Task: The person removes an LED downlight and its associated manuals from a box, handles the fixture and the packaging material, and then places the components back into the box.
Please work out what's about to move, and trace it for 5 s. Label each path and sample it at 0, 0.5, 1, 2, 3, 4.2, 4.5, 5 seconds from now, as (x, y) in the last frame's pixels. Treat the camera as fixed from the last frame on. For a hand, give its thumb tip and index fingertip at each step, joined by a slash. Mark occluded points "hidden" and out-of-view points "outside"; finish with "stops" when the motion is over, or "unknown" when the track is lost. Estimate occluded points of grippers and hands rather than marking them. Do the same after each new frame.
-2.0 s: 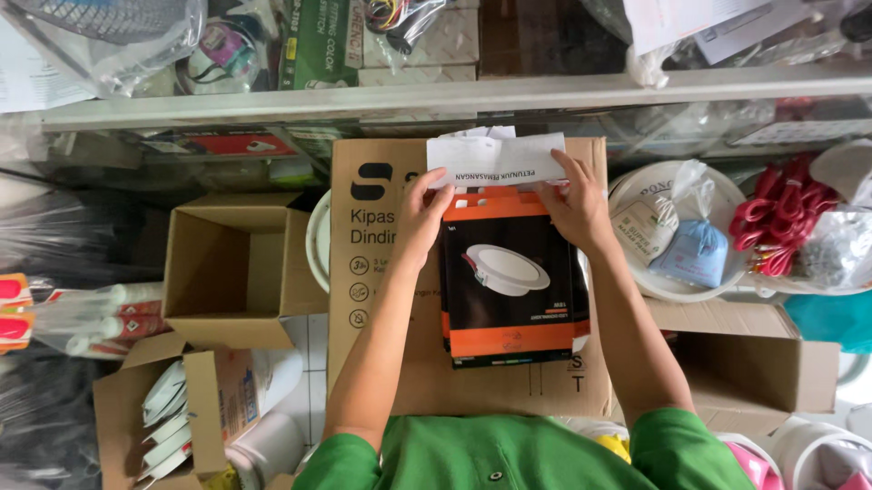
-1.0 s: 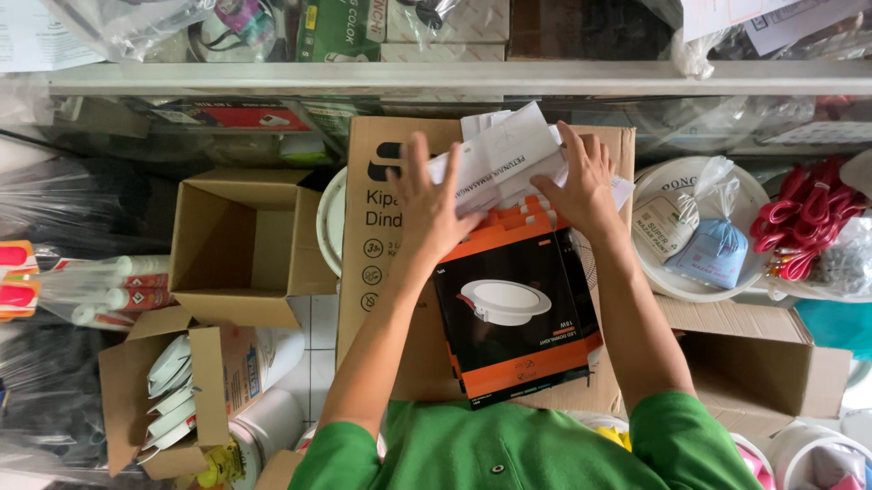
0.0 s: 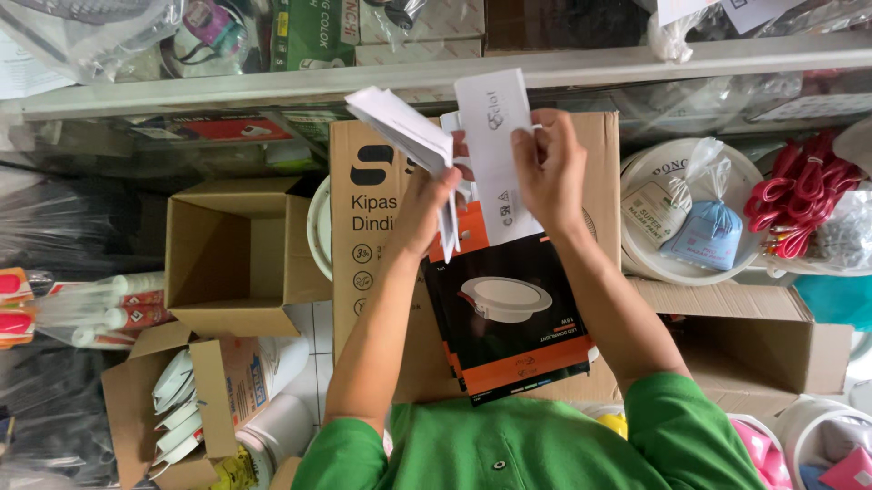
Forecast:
bunch of folded white manuals: (416, 147) (454, 179) (451, 176) (445, 173) (452, 174) stops
left hand: (456, 173)/(462, 140) (474, 181)/(451, 157) (472, 178)/(449, 151) (444, 163)/(442, 158) (461, 172)/(449, 158) stops
right hand: (518, 129)/(526, 123) (492, 177)/(492, 171) (505, 179)/(500, 160) (534, 143)/(540, 119) (512, 152)/(529, 103) (519, 151)/(523, 116) (518, 154)/(518, 114) (519, 149)/(524, 109)

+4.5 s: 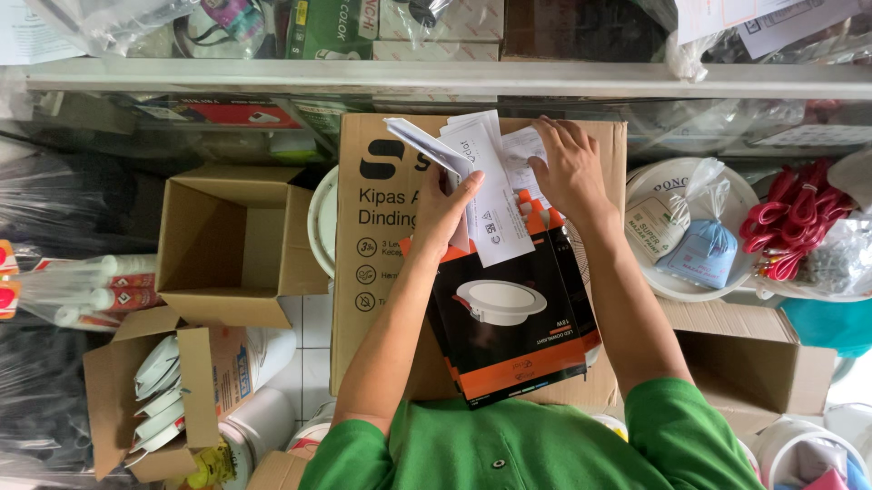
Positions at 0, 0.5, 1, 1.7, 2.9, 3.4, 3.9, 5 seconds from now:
black and orange downlight box: (501, 305) (501, 305) (501, 305) (501, 305) (498, 302) (508, 318) (536, 290) (495, 221)
stack of flat black and orange boxes: (505, 306) (505, 306) (505, 306) (505, 306) (493, 304) (499, 320) (527, 289) (496, 217)
bunch of folded white manuals: (467, 177) (469, 176) (460, 166) (452, 168) (458, 163) stops
white instruction sheet: (523, 155) (528, 155) (607, 178) (517, 256) (446, 333) (473, 372) (463, 346) (367, 269)
left hand: (480, 176)/(466, 160) (481, 175)/(467, 158) (473, 177)/(451, 151) (466, 233)/(419, 180) (428, 322)/(430, 314) (468, 344)/(474, 336) (453, 322)/(452, 294) (373, 266)/(373, 258)
right hand: (533, 161)/(537, 121) (535, 156)/(543, 117) (638, 168)/(697, 129) (549, 232)/(592, 190) (539, 291)/(562, 255) (543, 295)/(574, 266) (588, 277)/(601, 262) (412, 278)/(427, 248)

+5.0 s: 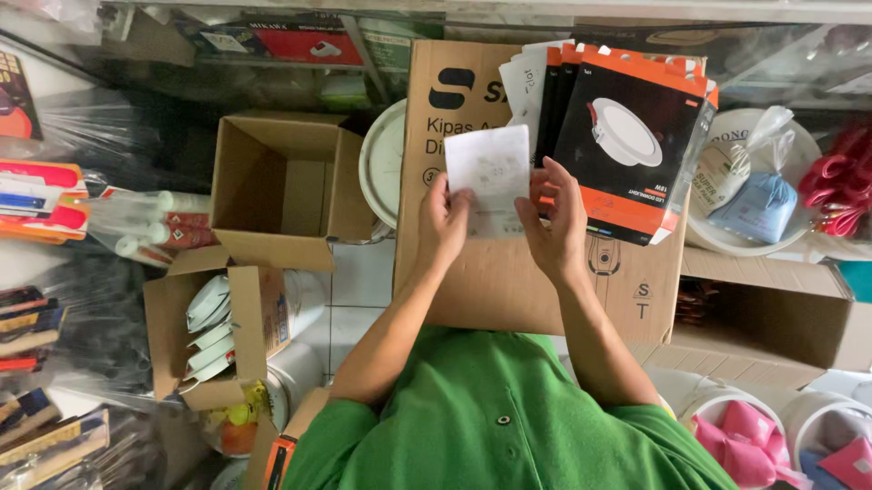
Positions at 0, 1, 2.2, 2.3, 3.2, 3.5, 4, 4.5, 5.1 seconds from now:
black and orange downlight box: (629, 143) (629, 143) (629, 143) (629, 143) (629, 143) (629, 143) (647, 146) (631, 126) (488, 188)
white instruction sheet: (488, 180) (473, 158) (479, 139) stops
white instruction sheet: hidden hidden (459, 186) (463, 197) (462, 172) (448, 165) stops
left hand: (470, 189)/(469, 181) (447, 181)/(451, 149) (472, 211)/(466, 178) (450, 199)/(449, 175) (487, 189)/(477, 148) (572, 159)/(575, 139) (577, 158)/(577, 134) (550, 169)/(525, 104) (409, 217)/(361, 149)
right hand: (524, 198)/(546, 165) (469, 214)/(471, 183) (499, 202)/(498, 200) (519, 201)/(523, 181) (532, 210)/(575, 160) (544, 214)/(586, 166) (650, 197)/(709, 181) (657, 209)/(729, 182) (520, 226)/(530, 200)

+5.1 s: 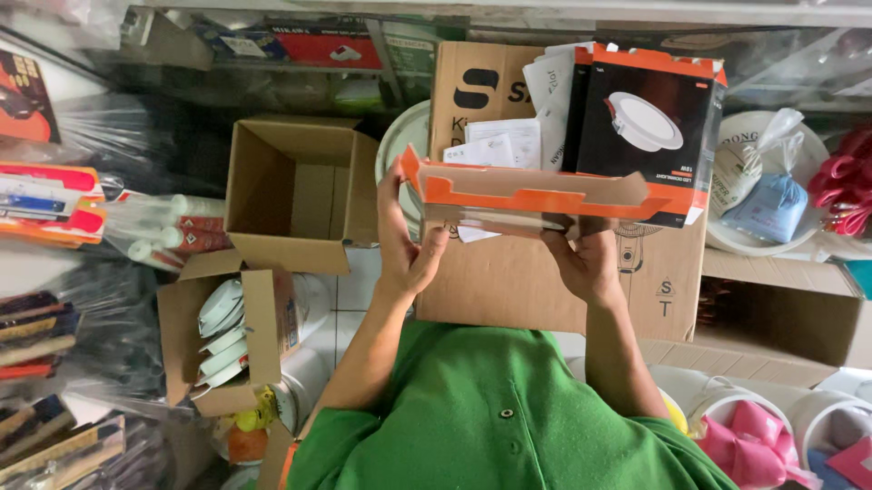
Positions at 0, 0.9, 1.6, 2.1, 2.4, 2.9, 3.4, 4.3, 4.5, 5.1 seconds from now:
black and orange downlight box: (525, 195) (504, 215) (474, 156) (512, 210) (514, 218) (505, 177) (501, 187) (498, 201) stops
left hand: (445, 227)/(396, 162) (443, 228)/(390, 180) (459, 244)/(421, 193) (448, 225)/(402, 169) (453, 228)/(408, 207) (440, 196)/(424, 168) (438, 209)/(421, 184) (440, 223)/(448, 183) (436, 228)/(448, 190) (437, 218)/(440, 207)
right hand: (546, 231)/(556, 205) (559, 236)/(607, 179) (485, 260)/(529, 215) (569, 226)/(615, 184) (575, 233)/(627, 204) (560, 201)/(609, 171) (561, 221)/(597, 183) (536, 225)/(537, 220) (537, 224)/(536, 224) (538, 217)/(538, 213)

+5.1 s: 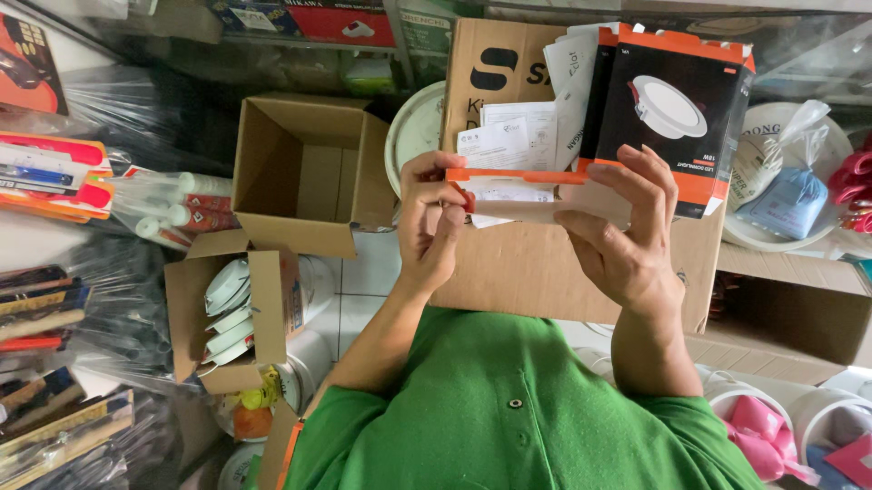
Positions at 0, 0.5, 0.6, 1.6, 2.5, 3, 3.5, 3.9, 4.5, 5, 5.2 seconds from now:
black and orange downlight box: (537, 196) (547, 194) (545, 192) (547, 183) (543, 179) (545, 176) (541, 185) (540, 177) (540, 179) (542, 189) (541, 190)
left hand: (460, 210)/(462, 199) (466, 209)/(471, 199) (464, 208)/(473, 198) (463, 217)/(475, 215) (468, 196)/(478, 191) (467, 192)/(470, 175) (462, 187)/(426, 142) (461, 183)/(463, 161) (462, 174)/(464, 141) (464, 190)/(478, 161) (463, 192)/(476, 161)
right hand: (562, 214)/(564, 210) (636, 233)/(658, 202) (634, 223)/(656, 199) (613, 190)/(629, 169) (610, 196)/(629, 187) (616, 192)/(617, 193) (617, 198)/(653, 176) (613, 197)/(627, 177) (617, 189)/(630, 174) (615, 200)/(628, 162) (621, 212)/(628, 161)

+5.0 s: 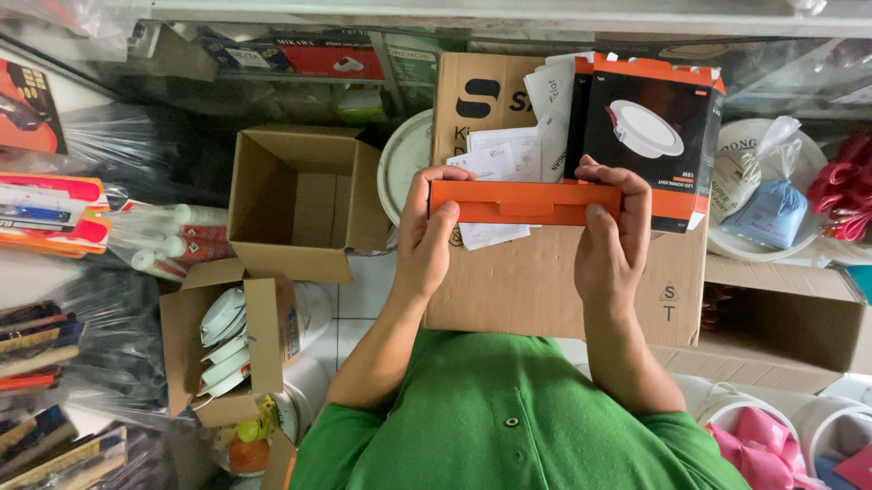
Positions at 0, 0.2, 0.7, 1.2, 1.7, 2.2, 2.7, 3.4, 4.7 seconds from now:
black and orange downlight box: (525, 203) (524, 204) (512, 194) (508, 186) (508, 182) (508, 185) (506, 183) stops
left hand: (450, 206)/(462, 178) (449, 207)/(460, 178) (441, 211)/(445, 181) (441, 215)/(449, 184) (441, 215)/(450, 184) (450, 222)/(459, 192) (454, 222)/(463, 194) (450, 200)/(451, 181) (488, 219)/(457, 160)
right hand: (595, 211)/(604, 174) (601, 222)/(604, 174) (589, 224)/(599, 156) (582, 217)/(584, 179) (582, 210)/(582, 190) (534, 208)/(562, 183) (535, 204)/(563, 187) (519, 227)/(540, 202) (526, 212)/(546, 191)

